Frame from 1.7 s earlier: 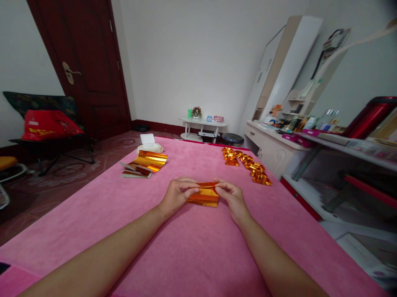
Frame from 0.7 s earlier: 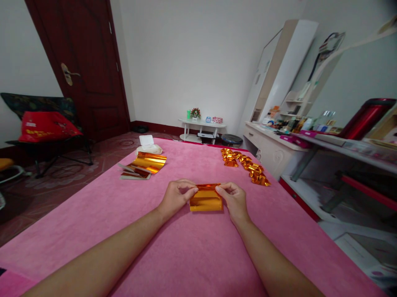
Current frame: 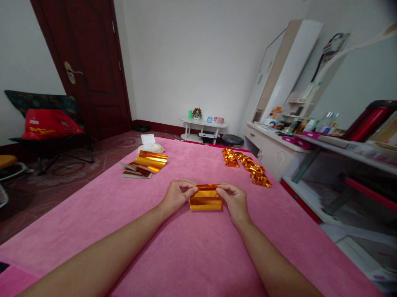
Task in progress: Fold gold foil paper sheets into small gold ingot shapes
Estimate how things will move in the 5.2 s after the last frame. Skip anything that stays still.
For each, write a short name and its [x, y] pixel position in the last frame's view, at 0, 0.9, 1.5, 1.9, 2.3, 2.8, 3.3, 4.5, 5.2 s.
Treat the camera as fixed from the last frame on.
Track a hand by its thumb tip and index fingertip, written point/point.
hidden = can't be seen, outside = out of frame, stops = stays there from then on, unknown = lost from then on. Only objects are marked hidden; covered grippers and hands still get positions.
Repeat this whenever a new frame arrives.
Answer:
gold foil paper sheet with white back: [207, 197] [208, 193] [203, 190] [203, 185] [204, 190] [204, 190] [200, 186] [204, 189] [194, 192]
left hand: [199, 189]/[199, 191] [197, 184]/[198, 181] [197, 185]/[197, 182] [193, 185]/[193, 184] [191, 186]/[192, 189] [194, 183]/[193, 172] [195, 187]/[191, 175] [198, 187]/[196, 176] [191, 183]/[199, 173]
right hand: [218, 188]/[218, 188] [222, 186]/[224, 187] [218, 189]/[220, 189] [223, 184]/[218, 178] [220, 185]/[213, 185] [214, 190]/[213, 191] [210, 195]/[216, 177] [214, 187]/[213, 198] [206, 200]/[197, 200]

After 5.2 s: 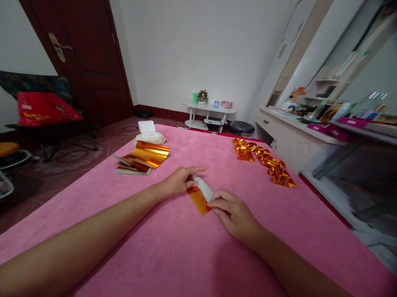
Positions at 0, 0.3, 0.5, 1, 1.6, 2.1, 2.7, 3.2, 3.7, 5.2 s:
left hand: [197, 183]/[207, 171] [196, 201]/[210, 201] [199, 209]/[208, 205] [203, 209]/[208, 209] [207, 202]/[210, 202] [206, 202]/[205, 200] [187, 178]/[186, 177] [204, 215]/[208, 206] [205, 202]/[207, 207] [202, 201]/[198, 207]
right hand: [218, 209]/[206, 208] [218, 207]/[208, 209] [222, 208]/[208, 208] [217, 205]/[210, 206] [221, 206]/[213, 204] [220, 205]/[213, 203] [218, 208]/[210, 212] [218, 208]/[209, 208] [217, 205]/[210, 206] [216, 207]/[214, 208]

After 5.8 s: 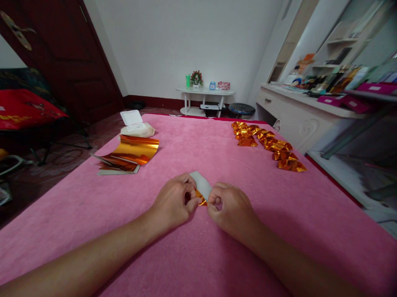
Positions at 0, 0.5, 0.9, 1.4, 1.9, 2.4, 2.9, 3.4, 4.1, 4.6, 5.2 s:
left hand: [198, 198]/[194, 205] [199, 199]/[194, 203] [200, 199]/[194, 203] [200, 200]/[194, 203] [198, 200]/[192, 199] [193, 199]/[197, 196] [202, 203]/[199, 203] [202, 204]/[199, 205] stops
right hand: [215, 203]/[214, 205] [215, 205]/[215, 208] [216, 205]/[215, 208] [214, 207]/[207, 212] [220, 215]/[213, 219] [226, 214]/[218, 213] [223, 211]/[215, 210] [218, 205]/[213, 208] [216, 203]/[214, 205] [215, 203]/[213, 205] [219, 206]/[207, 211]

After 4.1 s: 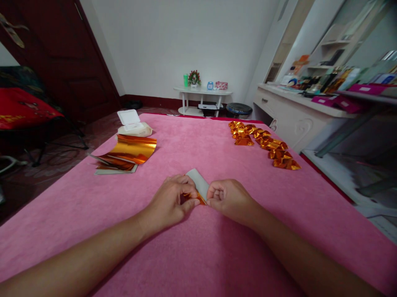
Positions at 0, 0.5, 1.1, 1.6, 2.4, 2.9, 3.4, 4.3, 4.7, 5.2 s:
gold foil paper sheet with white back: [197, 186] [197, 187] [198, 187] [198, 187] [197, 186] [195, 186] [202, 182] [181, 177] [191, 215] [189, 198]
left hand: [198, 201]/[197, 204] [195, 199]/[194, 204] [197, 198]/[194, 203] [196, 195]/[192, 202] [187, 197]/[189, 195] [189, 198]/[193, 188] [190, 183]/[178, 165] [179, 185]/[184, 198] [189, 220]/[181, 216] [188, 183]/[185, 178]
right hand: [213, 200]/[211, 203] [212, 201]/[210, 203] [216, 204]/[204, 208] [214, 205]/[206, 210] [205, 205]/[202, 206] [196, 196]/[197, 175] [196, 190]/[199, 190] [177, 200]/[182, 202] [196, 181]/[193, 178] [194, 188]/[198, 187]

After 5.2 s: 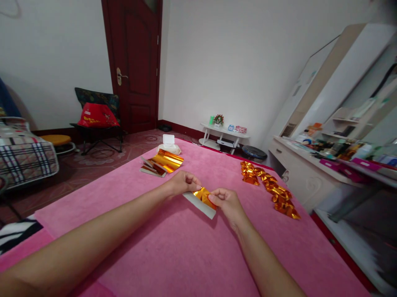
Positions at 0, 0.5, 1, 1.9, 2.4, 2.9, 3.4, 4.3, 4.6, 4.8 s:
gold foil paper sheet with white back: [202, 201] [205, 213] [215, 221] [209, 224] [209, 219] [211, 214] [212, 212] stops
left hand: [204, 190]/[202, 188] [209, 198]/[205, 190] [206, 214]/[207, 214] [192, 226]/[203, 234] [196, 220]/[203, 227] [202, 222]/[204, 225] [202, 217]/[208, 221] [205, 221]/[204, 220] stops
right hand: [208, 195]/[209, 197] [207, 193]/[209, 202] [212, 204]/[213, 211] [202, 211]/[201, 212] [221, 240]/[210, 226] [217, 241]/[208, 223] [214, 231]/[207, 224] [216, 230]/[204, 225] stops

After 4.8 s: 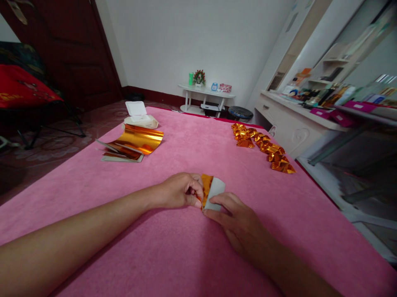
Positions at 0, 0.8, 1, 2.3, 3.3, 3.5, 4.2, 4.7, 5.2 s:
left hand: [205, 206]/[203, 206] [198, 203]/[201, 202] [198, 204]/[201, 203] [205, 198]/[205, 200] [204, 205]/[206, 207] [204, 201]/[205, 205] [204, 209]/[209, 206] [197, 213]/[209, 213] [198, 217]/[209, 216]
right hand: [217, 217]/[203, 214] [215, 219]/[202, 214] [217, 221]/[202, 213] [215, 220]/[205, 219] [212, 221]/[209, 224] [214, 223]/[199, 217] [225, 222]/[208, 217] [219, 209]/[206, 211] [219, 208]/[207, 213]

